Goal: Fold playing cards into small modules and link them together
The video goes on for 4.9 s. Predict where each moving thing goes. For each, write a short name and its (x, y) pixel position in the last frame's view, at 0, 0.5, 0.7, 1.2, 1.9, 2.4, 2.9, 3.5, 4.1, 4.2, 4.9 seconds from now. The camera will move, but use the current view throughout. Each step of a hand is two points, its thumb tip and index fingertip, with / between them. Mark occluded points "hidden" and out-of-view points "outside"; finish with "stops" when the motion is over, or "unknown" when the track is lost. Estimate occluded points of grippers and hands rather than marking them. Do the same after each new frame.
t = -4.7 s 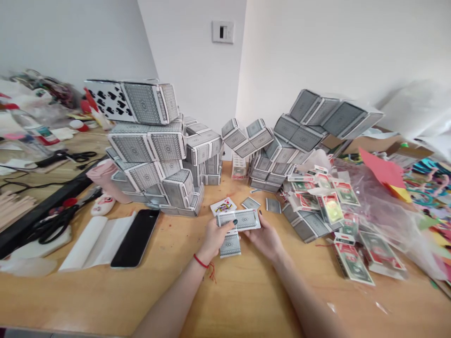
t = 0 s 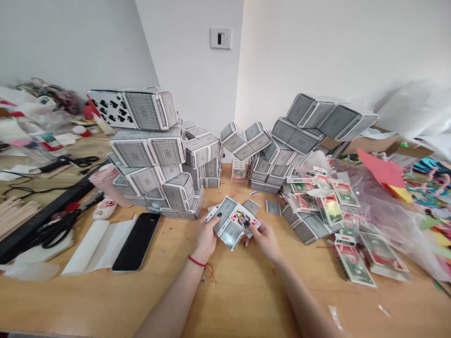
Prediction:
linked grey playing card module: (228, 222) (230, 223) (230, 223) (234, 227) (239, 232) (240, 239) (240, 238) (241, 238) (244, 241) stops
left hand: (222, 217)/(221, 209) (222, 218)/(219, 208) (223, 218)/(220, 208) (226, 221)/(224, 210) (230, 224)/(228, 216) (229, 224)/(232, 218) (229, 225)/(232, 220) (229, 227)/(232, 220) (231, 229)/(234, 224) stops
right hand: (249, 224)/(247, 227) (249, 224)/(252, 234) (250, 224)/(252, 234) (249, 224)/(253, 235) (249, 224)/(253, 231) (251, 227)/(247, 229) (252, 224)/(253, 230) (253, 224)/(252, 227) (251, 225)/(249, 230) (250, 225)/(248, 231) (250, 227)/(251, 233)

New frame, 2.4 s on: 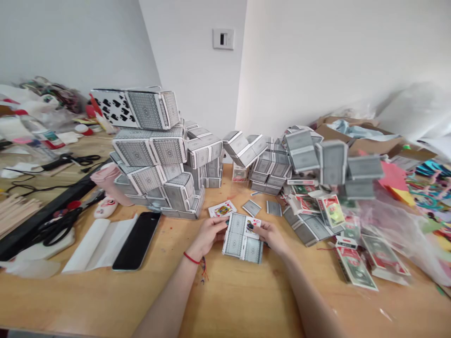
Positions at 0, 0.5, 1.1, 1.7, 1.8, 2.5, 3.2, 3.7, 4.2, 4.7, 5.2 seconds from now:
linked grey playing card module: (241, 239) (240, 238) (241, 239) (244, 241) (244, 241) (243, 243) (242, 246) (243, 248) (242, 250) (242, 251) (246, 254)
red face card with dark figure: (252, 226) (249, 225) (249, 224) (250, 227) (251, 227) (250, 228) (245, 230) (241, 231) (239, 230) (240, 231) (244, 234)
left hand: (229, 225)/(233, 219) (230, 226)/(233, 220) (230, 227)/(233, 221) (232, 229)/(234, 225) (232, 229)/(235, 226) (232, 230)/(235, 225) (234, 225)/(233, 225) (234, 224)/(236, 223) (242, 240)/(237, 224) (238, 239)/(238, 226) (242, 232)/(242, 226)
right hand: (252, 228)/(248, 230) (252, 225)/(254, 231) (254, 225)/(252, 228) (252, 226)/(249, 231) (251, 226)/(249, 232) (251, 228)/(251, 234) (247, 234)/(247, 235) (241, 231)/(247, 233) (239, 230)/(245, 235) (240, 228)/(245, 236) (246, 228)/(249, 238)

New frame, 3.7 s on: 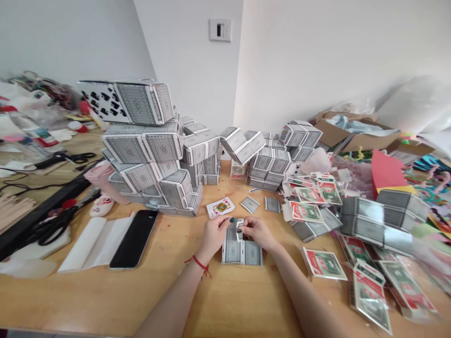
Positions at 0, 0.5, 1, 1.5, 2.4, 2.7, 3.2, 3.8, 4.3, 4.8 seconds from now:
linked grey playing card module: (240, 245) (240, 247) (240, 248) (243, 250) (244, 236) (244, 235) (245, 236) stops
left hand: (232, 221)/(234, 220) (240, 237)/(235, 221) (236, 235)/(236, 223) (239, 229)/(240, 223) (213, 212)/(214, 203) (216, 211)/(211, 200) (214, 213)/(215, 209) (216, 214)/(216, 204) (218, 215)/(215, 199) (218, 215)/(215, 199)
right hand: (238, 228)/(245, 230) (237, 227)/(243, 232) (238, 225)/(243, 233) (244, 225)/(247, 234) (251, 216)/(246, 219) stops

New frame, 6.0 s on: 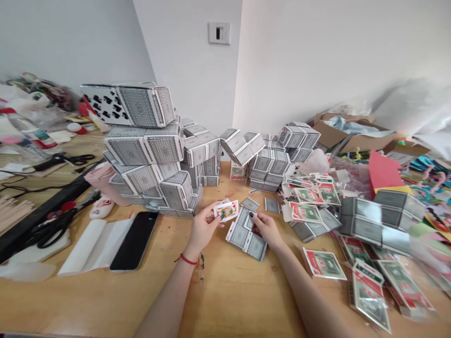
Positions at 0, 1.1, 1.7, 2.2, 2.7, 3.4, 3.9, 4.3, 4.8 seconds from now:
linked grey playing card module: (246, 235) (247, 238) (247, 242) (249, 244) (251, 246) (250, 246) (251, 247) (248, 246) (247, 241)
red face card with yellow figure: (226, 211) (227, 217) (225, 221) (226, 223) (227, 226) (228, 227) (229, 228) (230, 226) (228, 224)
left hand: (221, 218)/(219, 202) (222, 221)/(221, 204) (225, 220)/(224, 213) (226, 220)/(224, 217) (227, 223)/(226, 219) (232, 226)/(230, 221) (234, 228)/(232, 224) (232, 228)/(232, 221) (229, 223)/(228, 225)
right hand: (252, 216)/(251, 222) (252, 217)/(253, 224) (250, 220)/(251, 228) (250, 222)/(249, 229) (250, 225)/(249, 232) (248, 226)/(247, 233) (247, 226)/(247, 233) (243, 233)/(244, 230) (247, 228)/(244, 227)

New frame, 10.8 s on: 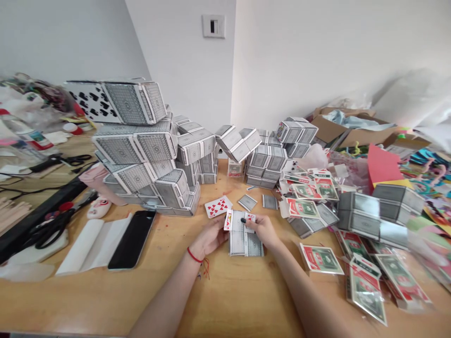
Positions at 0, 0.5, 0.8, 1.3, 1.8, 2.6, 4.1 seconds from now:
red face card with yellow figure: (229, 220) (233, 223) (231, 222) (234, 218) (238, 222) (236, 227) (235, 219)
left hand: (231, 218)/(236, 218) (234, 223)/(234, 223) (230, 219)/(228, 226) (226, 214)/(223, 221) (238, 226)/(237, 227) (237, 231)/(234, 229) (237, 230)/(235, 211)
right hand: (245, 221)/(247, 227) (242, 222)/(248, 229) (242, 222)/(250, 230) (248, 222)/(242, 223) (243, 224)/(248, 226) (242, 229)/(240, 225) (241, 223)/(239, 221)

